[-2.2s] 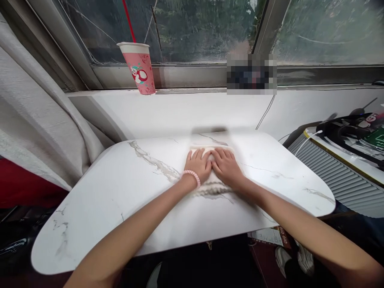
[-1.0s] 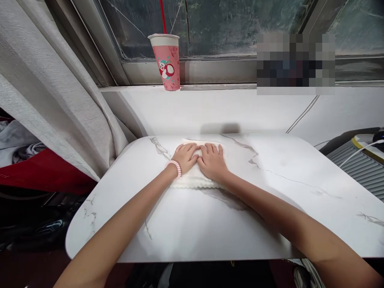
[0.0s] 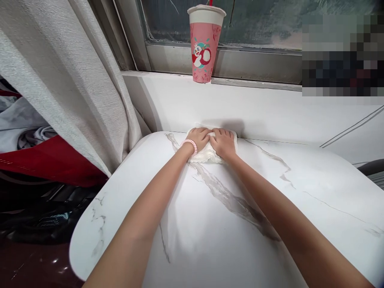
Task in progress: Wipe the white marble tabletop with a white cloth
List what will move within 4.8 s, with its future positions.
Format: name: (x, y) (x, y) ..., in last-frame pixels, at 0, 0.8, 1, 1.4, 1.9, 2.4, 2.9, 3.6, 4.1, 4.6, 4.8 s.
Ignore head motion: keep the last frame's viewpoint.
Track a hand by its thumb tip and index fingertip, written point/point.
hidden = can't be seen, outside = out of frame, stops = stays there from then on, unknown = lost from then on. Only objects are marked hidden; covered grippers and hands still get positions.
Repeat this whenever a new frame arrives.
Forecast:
white cloth: (211, 146) (191, 179) (191, 206) (176, 272) (165, 203) (169, 155) (164, 144) (140, 188) (121, 264) (141, 201) (153, 176)
left hand: (208, 135)/(211, 132) (189, 168)/(195, 160) (185, 192)/(193, 178) (170, 238)/(186, 215) (163, 182)/(168, 173) (169, 139)/(173, 140) (165, 130)/(168, 131) (140, 173)/(147, 166) (119, 239)/(131, 211) (139, 185)/(143, 175) (151, 162)/(154, 157)
right hand: (212, 137)/(211, 133) (193, 173)/(196, 158) (189, 200)/(194, 176) (172, 261)/(181, 214) (161, 195)/(168, 171) (167, 148)/(174, 137) (162, 137)/(169, 129) (136, 185)/(147, 162) (113, 264)/(128, 213) (137, 197)/(142, 175) (151, 171)/(152, 157)

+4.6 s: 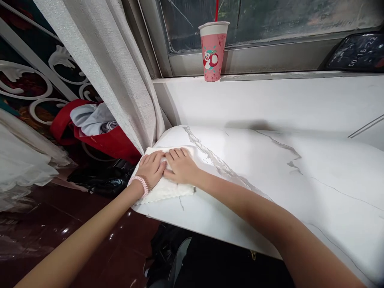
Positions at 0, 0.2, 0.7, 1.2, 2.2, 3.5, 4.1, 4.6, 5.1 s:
white cloth: (165, 174) (173, 158) (183, 137) (185, 135) (191, 186) (233, 154) (230, 136) (265, 143) (268, 155)
left hand: (164, 161)/(166, 156) (172, 147)/(174, 144) (182, 127)/(184, 127) (186, 126)/(187, 125) (190, 170)/(194, 163) (234, 144)/(234, 140) (232, 127)/(231, 126) (266, 132)/(262, 128) (270, 145)/(265, 139)
right hand: (163, 170)/(166, 156) (172, 153)/(173, 144) (181, 131)/(184, 125) (185, 130)/(188, 123) (190, 180)/(194, 162) (234, 150)/(233, 138) (233, 131)/(232, 124) (267, 136)/(263, 127) (272, 150)/(266, 138)

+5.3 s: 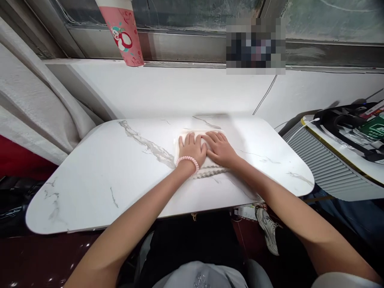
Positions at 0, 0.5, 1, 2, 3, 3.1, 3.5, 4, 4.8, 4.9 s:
white cloth: (203, 155) (215, 185) (251, 179) (226, 127) (237, 126) (238, 127) (248, 138) (270, 173) (280, 167) (276, 159)
left hand: (203, 144)/(200, 137) (215, 173)/(210, 159) (254, 169)/(244, 156) (225, 116)/(224, 115) (240, 115)/(236, 114) (241, 116)/(237, 115) (251, 130)/(244, 125) (285, 165)/(263, 151) (286, 159)/(276, 145) (280, 150)/(271, 139)
right hand: (205, 149)/(201, 138) (217, 180)/(211, 162) (252, 174)/(244, 158) (227, 119)/(222, 114) (241, 118)/(236, 113) (241, 119)/(237, 114) (250, 134)/(244, 125) (273, 167)/(265, 151) (282, 161)/(274, 144) (276, 153)/(269, 139)

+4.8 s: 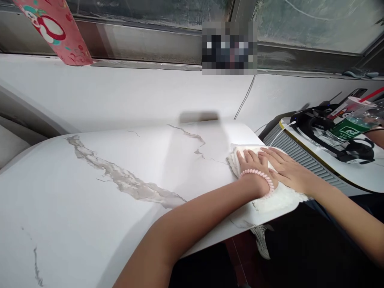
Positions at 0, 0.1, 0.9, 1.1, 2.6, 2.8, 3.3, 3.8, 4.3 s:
white cloth: (266, 178) (261, 169) (233, 133) (233, 132) (264, 183) (269, 196) (254, 207) (245, 199) (223, 166)
left hand: (270, 169)/(259, 154) (264, 160)/(254, 147) (233, 122)/(231, 118) (233, 121)/(230, 118) (269, 173)/(259, 156) (274, 186)/(261, 167) (256, 195)/(246, 172) (250, 187)/(242, 165) (228, 152)/(220, 138)
right hand: (266, 171)/(257, 153) (261, 162)/(252, 147) (233, 123)/(229, 118) (233, 122)/(228, 117) (268, 172)/(259, 155) (272, 184)/(260, 167) (258, 186)/(248, 174) (251, 177)/(242, 167) (228, 149)/(222, 143)

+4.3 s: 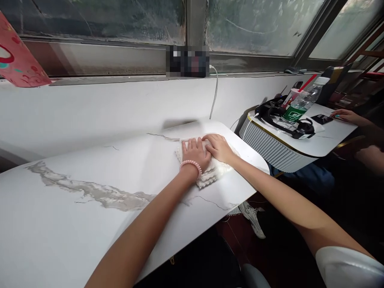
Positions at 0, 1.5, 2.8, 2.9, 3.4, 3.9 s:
white cloth: (206, 162) (186, 139) (186, 230) (182, 230) (154, 190) (139, 152)
left hand: (208, 148)/(199, 138) (184, 130)/(181, 124) (182, 210)/(178, 186) (180, 212)/(176, 188) (154, 173)/(151, 160) (139, 141)/(139, 135)
right hand: (207, 145)/(201, 142) (185, 126)/(182, 124) (182, 204)/(175, 186) (179, 206)/(173, 188) (154, 168)/(152, 162) (140, 136)/(139, 136)

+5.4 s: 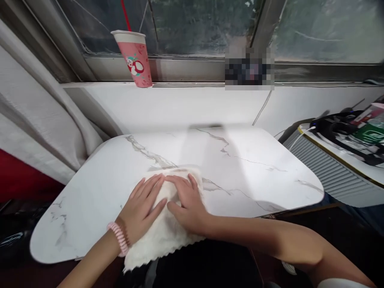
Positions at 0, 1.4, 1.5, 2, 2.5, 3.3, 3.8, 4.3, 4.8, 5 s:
white cloth: (164, 218) (105, 185) (92, 206) (111, 180) (136, 160) (154, 188) (166, 145) (171, 152) (203, 206) (204, 205)
left hand: (163, 199)/(167, 176) (103, 173)/(110, 161) (90, 192)/(101, 175) (111, 166)/(115, 158) (135, 151)/(136, 144) (153, 172)/(151, 162) (166, 134)/(164, 130) (170, 143)/(169, 137) (191, 199)/(198, 174) (194, 198)/(201, 172)
right hand: (170, 199)/(161, 180) (101, 178)/(103, 164) (86, 203)/(85, 185) (107, 172)/(109, 159) (134, 156)/(134, 148) (155, 180)/(153, 173) (169, 137)/(165, 135) (174, 147)/(171, 141) (207, 204)/(198, 183) (207, 204)/(200, 181)

